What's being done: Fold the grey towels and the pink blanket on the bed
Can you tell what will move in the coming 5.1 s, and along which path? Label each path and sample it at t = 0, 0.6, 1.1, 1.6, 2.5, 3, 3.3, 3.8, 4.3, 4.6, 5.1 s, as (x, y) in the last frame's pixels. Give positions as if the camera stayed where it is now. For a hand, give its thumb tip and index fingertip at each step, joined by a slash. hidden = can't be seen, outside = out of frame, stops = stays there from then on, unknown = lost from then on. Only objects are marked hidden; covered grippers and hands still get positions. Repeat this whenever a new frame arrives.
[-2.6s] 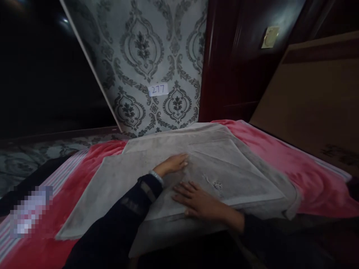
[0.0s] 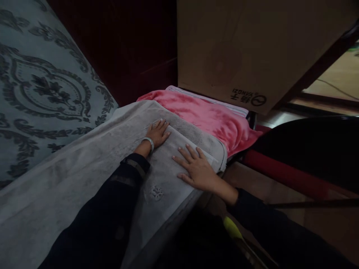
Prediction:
small grey embroidered towel: (101, 187) (85, 219) (83, 240) (76, 242) (84, 250) (94, 240) (94, 241) (102, 239) (97, 241) (96, 246) (90, 246)
left hand: (169, 133)/(169, 123) (171, 194)/(174, 182) (170, 207)/(173, 205) (175, 212)/(177, 213) outside/(117, 255) outside outside outside outside outside outside
right hand: (176, 176)/(172, 158) (206, 158)/(200, 151) (207, 155)/(207, 153) (208, 155)/(213, 156) (190, 170)/(185, 157) (148, 253)/(140, 252) (150, 248)/(144, 251) outside outside outside outside

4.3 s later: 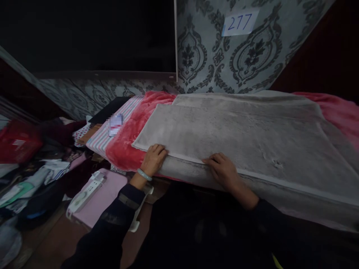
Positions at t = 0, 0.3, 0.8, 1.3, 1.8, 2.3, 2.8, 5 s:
small grey embroidered towel: (233, 137) (233, 138) (229, 135) (229, 135) (229, 135) (229, 135) (229, 135) (209, 143)
left hand: (164, 153)/(168, 152) (151, 150)/(156, 148) (153, 141)/(155, 136) (157, 144)/(149, 135) (166, 135)/(165, 127) (168, 117)/(166, 112) (158, 111)/(156, 109) unknown
right hand: (210, 162)/(201, 162) (200, 159)/(190, 157) (182, 149)/(177, 142) (170, 165)/(163, 155) (166, 157)/(158, 145) (166, 157)/(158, 146) (186, 135)/(183, 124) (314, 118)/(311, 126)

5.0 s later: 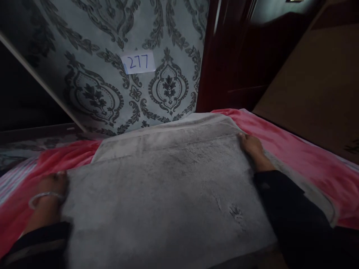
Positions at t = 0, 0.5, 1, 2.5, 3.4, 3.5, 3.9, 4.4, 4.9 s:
small grey embroidered towel: (165, 198) (163, 201) (162, 212) stops
right hand: (238, 135)/(239, 140) (237, 138)/(241, 140) (211, 150)/(207, 141) (259, 188)/(254, 169) (290, 224)/(265, 206) (295, 226)/(268, 209) (289, 212)/(273, 193) (277, 204)/(268, 182) (209, 256)/(194, 222)

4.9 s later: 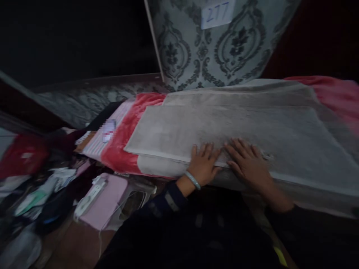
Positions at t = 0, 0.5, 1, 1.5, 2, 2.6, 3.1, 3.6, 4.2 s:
small grey embroidered towel: (227, 137) (227, 137) (227, 137) (213, 130) (212, 134) (242, 133) (234, 137) (241, 137) (246, 136)
left hand: (220, 168)/(219, 150) (165, 159)/(162, 148) (139, 145)/(135, 139) (132, 138)/(130, 141) (129, 136)/(129, 141) (189, 125)/(194, 121) (193, 155)/(206, 146) (208, 156)/(218, 148) (217, 157)/(223, 149)
right hand: (228, 160)/(224, 144) (224, 168)/(221, 150) (214, 163)/(211, 149) (287, 160)/(288, 147) (277, 148)/(273, 135) (216, 118)/(208, 119) (202, 121)/(202, 111) (215, 123)/(213, 113) (219, 122)/(216, 114)

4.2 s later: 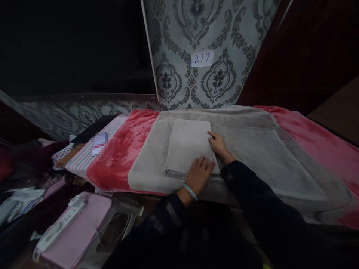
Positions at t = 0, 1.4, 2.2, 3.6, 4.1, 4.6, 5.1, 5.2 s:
left hand: (208, 170)/(213, 163) (163, 169)/(172, 157) (163, 170)/(171, 158) (192, 164)/(190, 150) (186, 168)/(187, 155) stops
right hand: (208, 139)/(206, 132) (208, 146)/(211, 136) (211, 156)/(210, 147) (188, 144)/(185, 135) (176, 137)/(173, 130) (181, 125)/(181, 120) (171, 134)/(167, 131) (171, 130)/(168, 127)

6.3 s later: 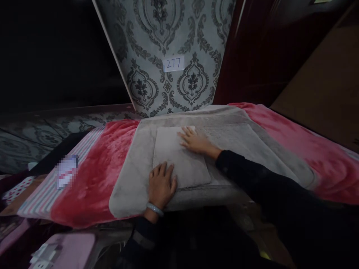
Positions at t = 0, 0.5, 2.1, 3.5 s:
small grey embroidered towel: (213, 154) (213, 154) (194, 147) (191, 160)
left hand: (174, 177)/(173, 165) (163, 170)/(159, 159) (143, 128)/(144, 125) (175, 145)/(174, 137)
right hand: (180, 146)/(177, 136) (183, 174)/(179, 161) (192, 169)/(174, 152) (242, 149)/(237, 147)

